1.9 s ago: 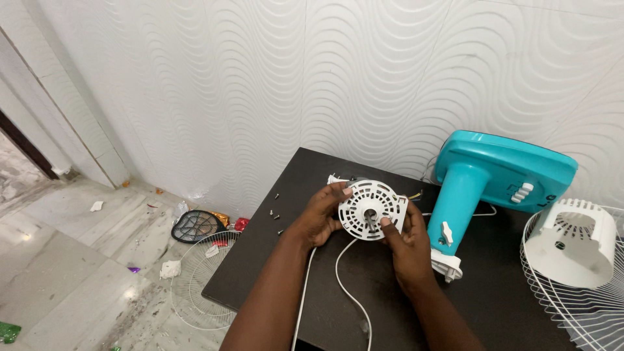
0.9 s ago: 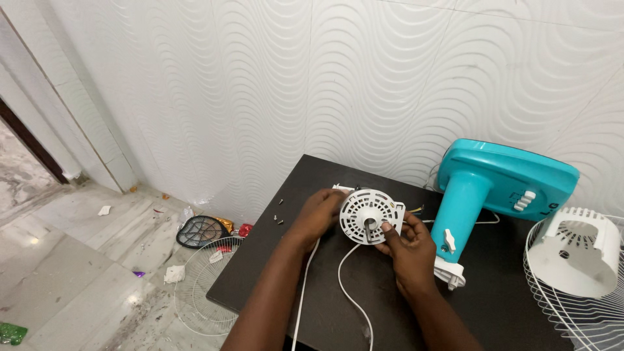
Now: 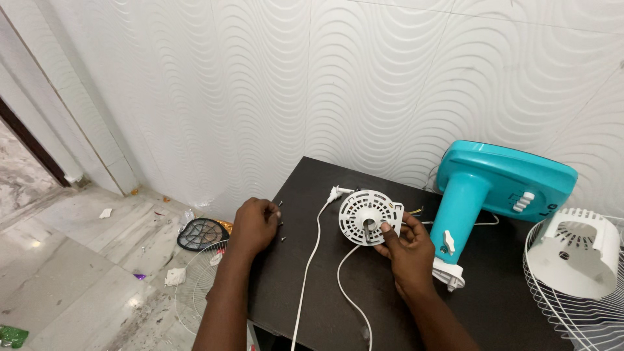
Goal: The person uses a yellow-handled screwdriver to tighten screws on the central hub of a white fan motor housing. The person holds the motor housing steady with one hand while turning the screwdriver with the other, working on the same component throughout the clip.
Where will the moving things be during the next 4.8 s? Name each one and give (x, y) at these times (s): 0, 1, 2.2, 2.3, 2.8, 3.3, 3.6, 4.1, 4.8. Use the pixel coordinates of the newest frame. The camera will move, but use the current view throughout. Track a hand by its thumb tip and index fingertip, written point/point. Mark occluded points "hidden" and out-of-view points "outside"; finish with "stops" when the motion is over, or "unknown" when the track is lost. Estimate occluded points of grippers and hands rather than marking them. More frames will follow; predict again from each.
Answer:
left hand: (277, 213)/(275, 213) (333, 198)/(340, 201) (328, 196)/(331, 195) stops
right hand: (384, 226)/(395, 215) (387, 226)/(405, 212) (374, 231)/(411, 220) (374, 232)/(411, 224) (371, 230)/(382, 221) (369, 223)/(384, 207) (362, 234)/(379, 211) (366, 237)/(384, 214) (371, 235)/(388, 213)

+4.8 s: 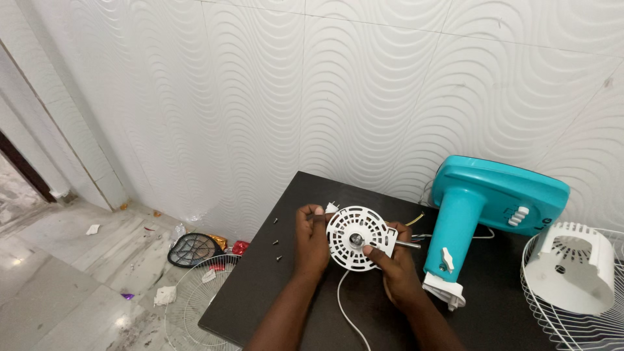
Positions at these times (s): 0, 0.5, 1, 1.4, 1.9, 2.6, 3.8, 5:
white round fan motor housing: (359, 238) (359, 239) (360, 240) (360, 241) (359, 245) (357, 248) (355, 250) (363, 245)
left hand: (320, 209)/(323, 210) (318, 209)/(323, 210) (319, 209)/(324, 210) (320, 209)/(321, 208) (318, 208)/(318, 208) (315, 209)/(315, 208) (315, 207)/(313, 207) (352, 226)/(350, 212)
right hand: (367, 248)/(384, 226) (384, 241)/(382, 226) (406, 232)/(378, 226) (404, 231)/(375, 230) (402, 229)/(379, 230) (393, 233)/(372, 229) (385, 240)/(376, 225) (391, 234)/(381, 223)

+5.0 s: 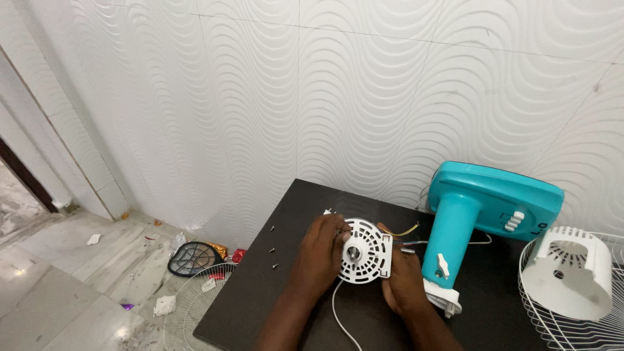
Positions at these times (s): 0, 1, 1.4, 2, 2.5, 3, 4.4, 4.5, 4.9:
left hand: (347, 233)/(345, 219) (347, 232)/(348, 226) (347, 231)/(347, 223) (354, 239)/(351, 231) (356, 241)/(351, 235) (358, 244)/(348, 237) (352, 236)/(352, 225) (353, 236)/(352, 226) (354, 239)/(348, 228)
right hand: (387, 241)/(377, 229) (390, 241)/(374, 233) (396, 243)/(381, 237) (396, 239)/(376, 241) stops

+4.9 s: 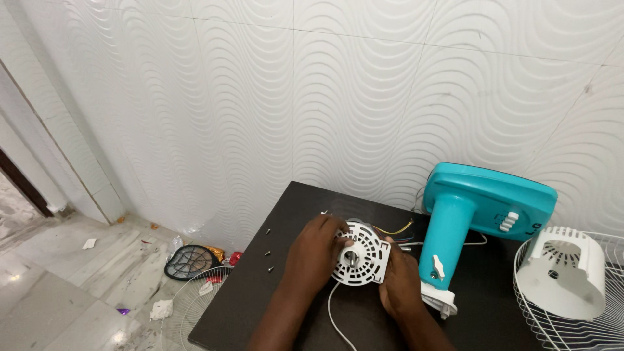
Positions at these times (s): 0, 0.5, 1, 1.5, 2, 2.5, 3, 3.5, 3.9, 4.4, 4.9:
left hand: (349, 241)/(342, 229) (353, 241)/(344, 233) (353, 235)/(345, 231) (352, 238)/(352, 233) (354, 238)/(350, 232) (350, 237)/(345, 215) (345, 230)/(346, 223) (339, 237)/(356, 230) (338, 253)/(355, 234) (351, 267)/(355, 230) (350, 263)/(351, 231)

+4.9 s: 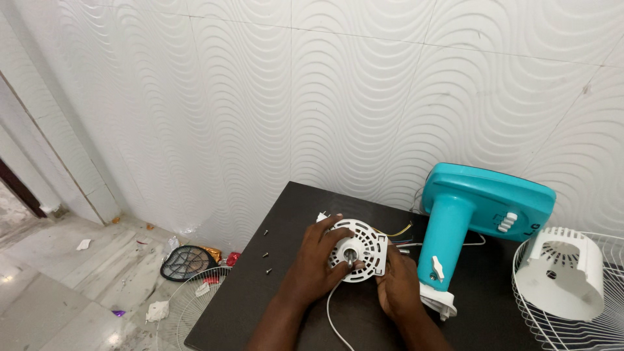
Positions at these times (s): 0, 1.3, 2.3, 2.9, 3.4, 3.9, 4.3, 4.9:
yellow-handled screwdriver: hidden hidden hidden (379, 271) (389, 268) (375, 262) (370, 249) (368, 252)
left hand: (348, 264)/(349, 232) (359, 264)/(345, 231) (362, 264)/(346, 234) (359, 259)/(345, 233) (356, 259)/(342, 232) stops
right hand: (389, 241)/(372, 240) (391, 241)/(375, 242) (393, 240)/(372, 242) (378, 286)/(385, 263) (375, 271)/(380, 268) (383, 263)/(389, 259) (373, 257)/(382, 248) (356, 248)/(383, 268)

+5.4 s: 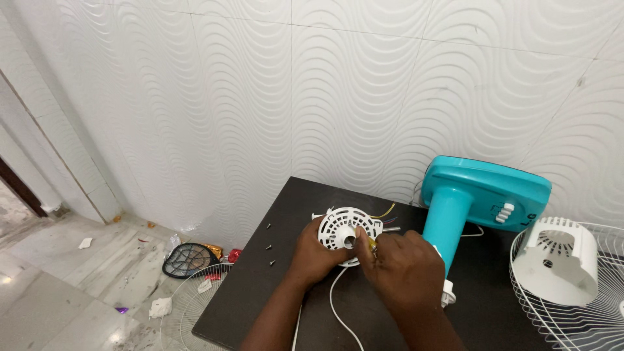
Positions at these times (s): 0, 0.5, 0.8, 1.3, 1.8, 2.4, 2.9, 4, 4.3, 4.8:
yellow-handled screwdriver: (371, 243) (359, 244) (370, 243) (399, 269) (371, 253) (380, 258) (387, 257) (382, 257) (400, 258) (393, 257)
left hand: (355, 250)/(340, 221) (352, 251)/(340, 222) (354, 250)/(336, 223) (356, 252)/(341, 222) (354, 250)/(341, 219) (318, 214)/(337, 208) (322, 221)/(341, 220) (318, 213)/(345, 221) stops
right hand: (359, 235)/(383, 257) (349, 250)/(358, 235) (356, 239)/(381, 256) (406, 252)/(402, 252) (358, 250)/(363, 247) (363, 253)/(361, 248) (368, 249)/(365, 244) (362, 248)/(359, 246) (381, 248)/(379, 251) (405, 243)/(395, 255)

